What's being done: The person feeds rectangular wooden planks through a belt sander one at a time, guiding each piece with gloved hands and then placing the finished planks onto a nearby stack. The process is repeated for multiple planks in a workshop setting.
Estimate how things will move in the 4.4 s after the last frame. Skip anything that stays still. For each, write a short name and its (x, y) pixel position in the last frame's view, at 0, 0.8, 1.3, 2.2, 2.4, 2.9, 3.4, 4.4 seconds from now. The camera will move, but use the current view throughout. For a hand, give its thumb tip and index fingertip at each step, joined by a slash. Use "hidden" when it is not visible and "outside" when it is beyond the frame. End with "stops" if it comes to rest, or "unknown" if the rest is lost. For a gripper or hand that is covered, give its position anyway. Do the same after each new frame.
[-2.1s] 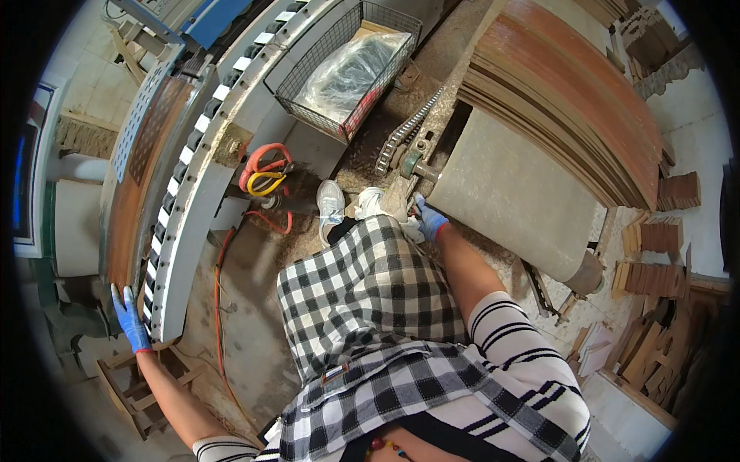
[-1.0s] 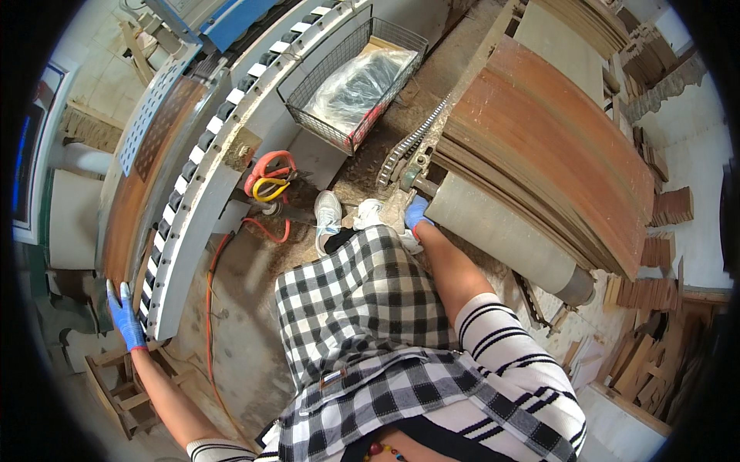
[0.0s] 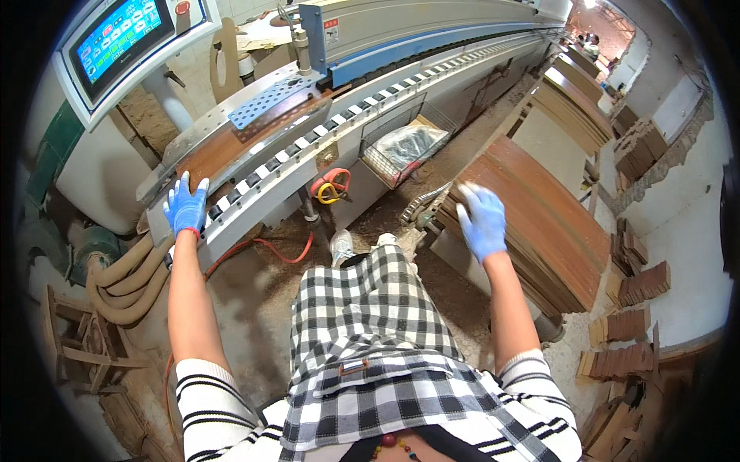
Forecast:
brown wooden plank: (243, 139) (284, 110) (284, 110) hidden hidden hidden hidden hidden
brown wooden plank: (538, 225) (538, 225) (517, 227) (226, 157) (228, 150) (225, 146) (221, 146) (216, 155)
brown wooden plank: hidden hidden hidden (536, 233) (536, 233) (536, 233) (536, 233) (512, 243)
left hand: (205, 182)/(185, 174) (206, 175)/(191, 169) (216, 176)/(201, 165) (190, 210)/(175, 196) (192, 199)/(177, 189) (183, 198)/(166, 194) (178, 203)/(160, 199) (168, 216)/(157, 206)
right hand: (462, 209)/(464, 188) (548, 259)/(530, 262) (546, 270)/(538, 267) (349, 213)/(335, 213) (428, 221)/(423, 214) (457, 187)/(453, 167) (443, 251)/(442, 233) (547, 280)/(534, 276)

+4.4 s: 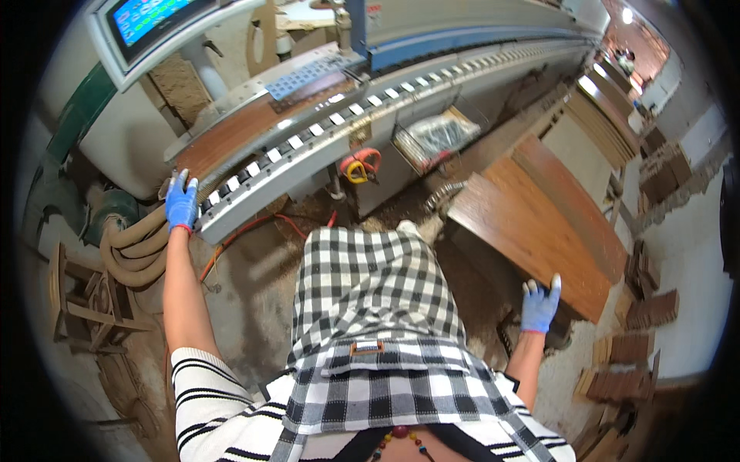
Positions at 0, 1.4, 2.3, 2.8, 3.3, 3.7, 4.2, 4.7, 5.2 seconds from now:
brown wooden plank: (249, 125) (323, 91) hidden hidden hidden hidden hidden hidden hidden
brown wooden plank: (530, 240) (309, 176) (257, 125) (261, 117) (261, 117) (253, 122) stops
left hand: (194, 180)/(184, 170) (253, 226)/(234, 188) (214, 168)/(189, 162) (212, 164)/(188, 158) (211, 166)/(188, 159) (210, 169)/(186, 162) (205, 176)/(187, 168) (213, 168)/(191, 163) (217, 164)/(195, 158)
right hand: (560, 280)/(548, 275) (364, 181)/(353, 182) (433, 258)/(440, 250) (423, 262)/(435, 251) (436, 248)/(436, 251) (461, 214)/(462, 198) (473, 219)/(471, 203) (543, 244)/(530, 244) (560, 254)/(540, 252)

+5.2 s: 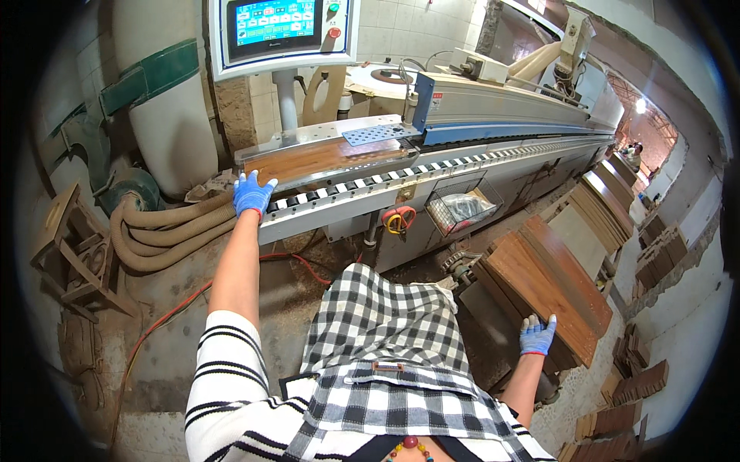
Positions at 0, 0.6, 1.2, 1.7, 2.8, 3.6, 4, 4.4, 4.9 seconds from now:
brown wooden plank: (318, 158) (322, 159) (354, 153) (391, 150) hidden hidden hidden hidden hidden
brown wooden plank: (541, 295) (544, 298) (535, 305) (489, 262) (318, 158) stops
brown wooden plank: hidden hidden hidden hidden (549, 287) (549, 287) (536, 292) stops
left hand: (275, 183)/(253, 171) (264, 187)/(254, 178) (305, 177)/(290, 163) (303, 194)/(290, 172) (283, 181)/(261, 168) (273, 185)/(254, 173) (272, 185)/(253, 173) (267, 186)/(249, 173) (251, 190)/(239, 179)
right hand: (556, 315)/(538, 316) (564, 334)/(547, 331) (562, 340)/(548, 341) (544, 310)/(534, 304) (485, 245)/(489, 227) (512, 296)/(499, 299) (538, 310)/(524, 310) (543, 312)/(527, 311) (551, 317)/(531, 318)

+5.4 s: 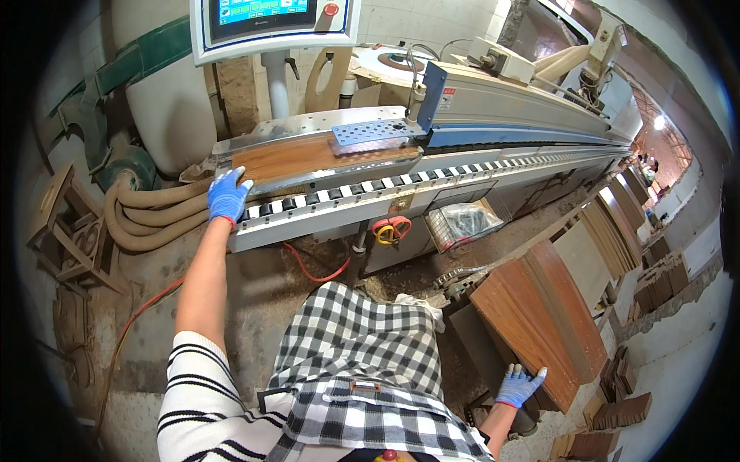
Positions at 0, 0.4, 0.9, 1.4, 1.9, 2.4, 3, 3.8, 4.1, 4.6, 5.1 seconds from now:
brown wooden plank: (318, 155) (333, 154) (371, 152) (371, 152) hidden hidden hidden hidden hidden hidden hidden
brown wooden plank: (526, 331) (526, 331) (452, 263) (322, 203) (306, 157) (305, 157) (304, 157) (305, 157) (305, 157) (306, 157) (317, 157)
left hand: (249, 182)/(241, 169) (291, 172)/(277, 157) (303, 217)/(290, 181) (258, 227)/(249, 199) (262, 181)/(243, 164) unknown
right hand: (547, 369)/(532, 363) (550, 373)/(539, 369) (498, 312)/(492, 302) (367, 221)/(353, 220) (477, 271)/(483, 252) (495, 293)/(496, 274) (466, 314)/(467, 300) (528, 346)/(510, 344) (535, 351)/(516, 346) (541, 358)/(521, 354) (549, 373)/(535, 368)

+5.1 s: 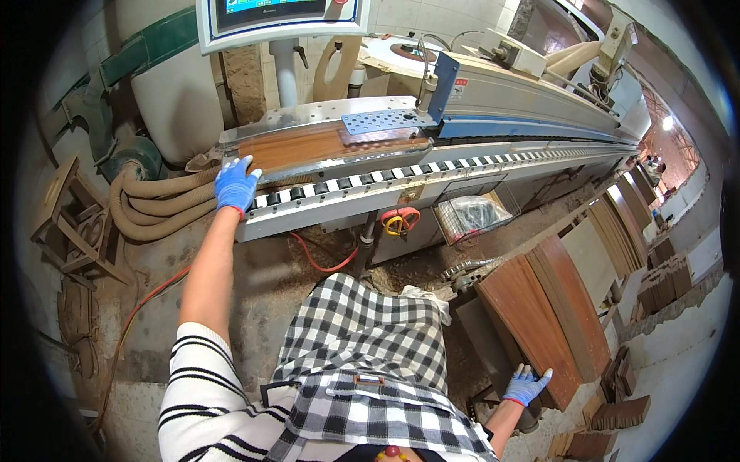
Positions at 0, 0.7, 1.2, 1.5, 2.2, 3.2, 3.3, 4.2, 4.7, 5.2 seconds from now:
brown wooden plank: (326, 146) (371, 141) (371, 141) (371, 141) hidden hidden hidden hidden hidden hidden
brown wooden plank: (531, 328) (521, 320) (380, 217) (326, 185) (315, 143) (316, 143) (316, 143) (316, 144) (320, 144) (347, 138)
brown wooden plank: hidden hidden (545, 330) (545, 330) (545, 330) (531, 328) (529, 326) stops
left hand: (258, 172)/(249, 157) (300, 167)/(288, 149) (295, 231)/(289, 187) (263, 208)/(255, 181) (275, 168)/(258, 151) (270, 169)/(254, 153) (268, 170)/(253, 154) (248, 174)/(235, 160) (250, 173)/(240, 158) (304, 162)/(289, 145)
right hand: (553, 370)/(539, 365) (548, 376)/(540, 370) (453, 248)/(443, 242) (402, 216)/(389, 209) (492, 272)/(493, 258) (529, 343)/(518, 339) (526, 342)/(515, 337) (536, 351)/(516, 344) (547, 369)/(531, 361) (542, 373)/(531, 367)

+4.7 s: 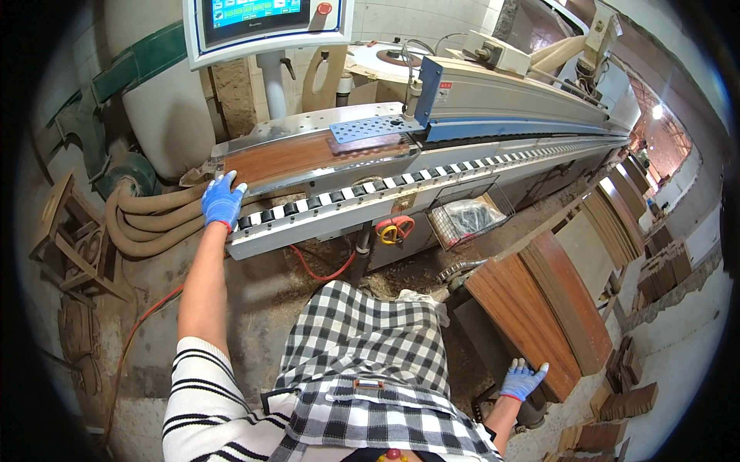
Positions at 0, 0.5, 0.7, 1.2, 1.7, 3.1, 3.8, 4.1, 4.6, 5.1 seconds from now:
brown wooden plank: (310, 155) (337, 148) (352, 146) (386, 148) (386, 148) hidden hidden hidden hidden hidden
brown wooden plank: (526, 323) (522, 322) (515, 319) (443, 253) (317, 196) (304, 156) (304, 156) (305, 156) (304, 156) (328, 150)
brown wooden plank: hidden hidden (539, 331) (539, 331) (539, 331) (539, 331) (521, 328) stops
left hand: (243, 186)/(232, 172) (295, 173)/(280, 157) (299, 173)/(284, 155) (303, 212)/(292, 177) (261, 217)/(253, 189) (251, 186)/(238, 170) (247, 187)/(225, 171) (243, 187)/(226, 172) (236, 188)/(224, 172) (274, 177)/(261, 162)
right hand: (549, 364)/(532, 358) (544, 368)/(533, 364) (547, 377)/(536, 373) (515, 316)/(504, 308) (406, 224)/(391, 219) (515, 333)/(496, 332) (533, 347)/(515, 342) (533, 347)/(514, 344) (540, 358)/(523, 354) (549, 366)/(533, 362)

